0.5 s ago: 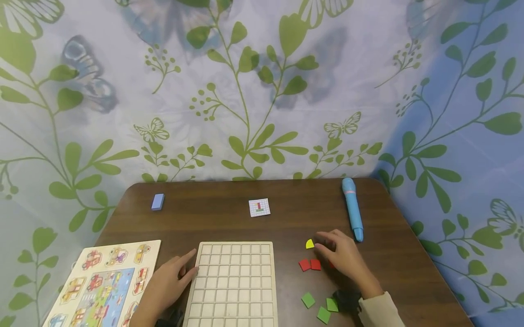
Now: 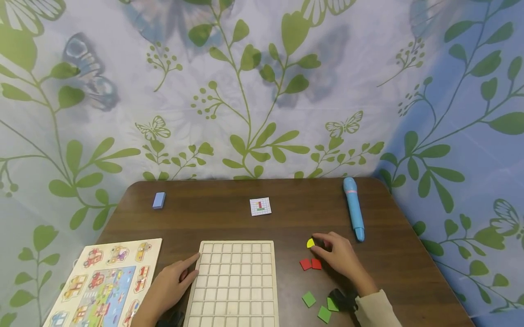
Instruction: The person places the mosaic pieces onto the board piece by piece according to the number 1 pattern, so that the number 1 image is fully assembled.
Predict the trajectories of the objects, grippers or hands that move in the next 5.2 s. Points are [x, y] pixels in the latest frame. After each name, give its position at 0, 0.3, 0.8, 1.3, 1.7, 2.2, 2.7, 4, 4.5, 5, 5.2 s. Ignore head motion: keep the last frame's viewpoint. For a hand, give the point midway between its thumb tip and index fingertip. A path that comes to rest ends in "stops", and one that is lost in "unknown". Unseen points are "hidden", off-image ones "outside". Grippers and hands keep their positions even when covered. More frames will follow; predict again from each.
yellow quarter-circle mosaic piece: [310, 243] [311, 243] [310, 243] [310, 243] [311, 243] [310, 239] [295, 239] [258, 244] [253, 244] [238, 247] [233, 251]
right hand: [316, 243] [315, 244] [315, 244] [316, 244] [317, 244] [316, 242] [301, 243] [262, 249] [257, 249] [242, 251] [237, 253]

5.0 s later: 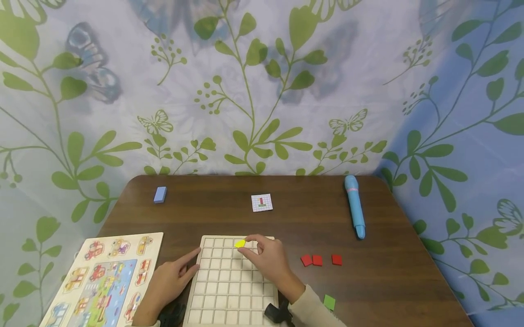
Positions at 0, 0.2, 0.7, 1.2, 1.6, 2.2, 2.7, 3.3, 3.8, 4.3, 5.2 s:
yellow quarter-circle mosaic piece: [240, 243] [234, 247] [229, 250] stops
right hand: [244, 247] [238, 249] [232, 252] [231, 253] [230, 254] [230, 254] [230, 255] [240, 250] [267, 246] [305, 248] [310, 261]

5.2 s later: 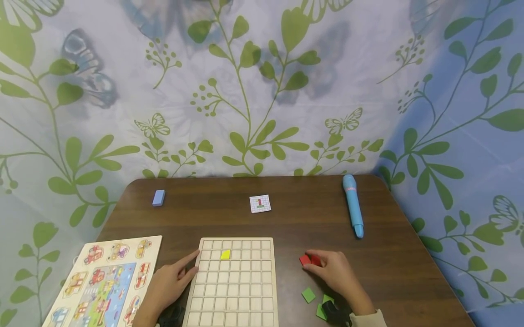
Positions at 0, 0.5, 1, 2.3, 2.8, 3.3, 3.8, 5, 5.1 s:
red square mosaic piece: [305, 261] [304, 261] [303, 260] [294, 254] [281, 253] [265, 251] [249, 252] [238, 254] [237, 254]
right hand: [308, 261] [307, 263] [306, 262] [299, 258] [285, 256] [269, 254] [254, 256] [241, 257] [240, 256]

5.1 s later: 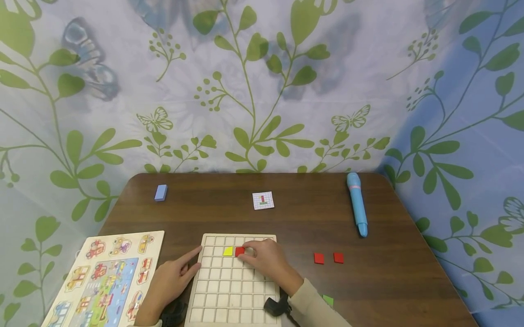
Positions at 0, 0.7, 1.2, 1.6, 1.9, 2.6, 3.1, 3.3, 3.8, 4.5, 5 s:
right hand: [243, 253] [242, 253] [242, 253] [242, 253] [244, 253] [265, 238] [307, 248] [319, 256] [330, 260] [325, 261] [325, 263]

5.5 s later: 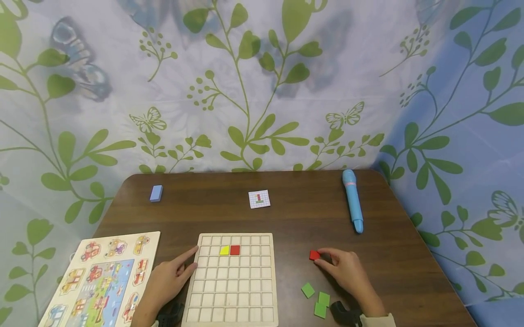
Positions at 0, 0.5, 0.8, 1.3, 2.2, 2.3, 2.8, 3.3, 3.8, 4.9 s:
red square mosaic piece: [314, 255] [311, 254] [310, 251] [301, 244] [274, 247] [270, 248] [253, 254] [243, 258] [234, 260] [234, 260]
right hand: [321, 259] [318, 257] [316, 255] [306, 248] [279, 252] [275, 253] [258, 258] [246, 261] [239, 263] [238, 262]

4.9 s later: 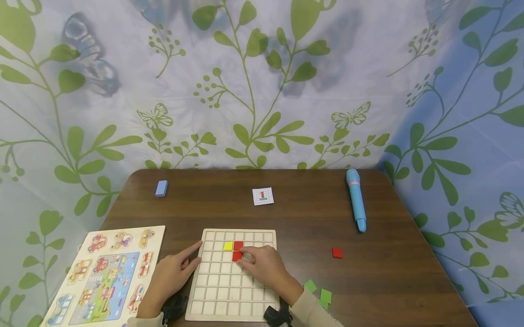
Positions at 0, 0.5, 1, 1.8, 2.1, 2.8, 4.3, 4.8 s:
right hand: [241, 258] [241, 257] [242, 258] [279, 250] [311, 253] [346, 255] stops

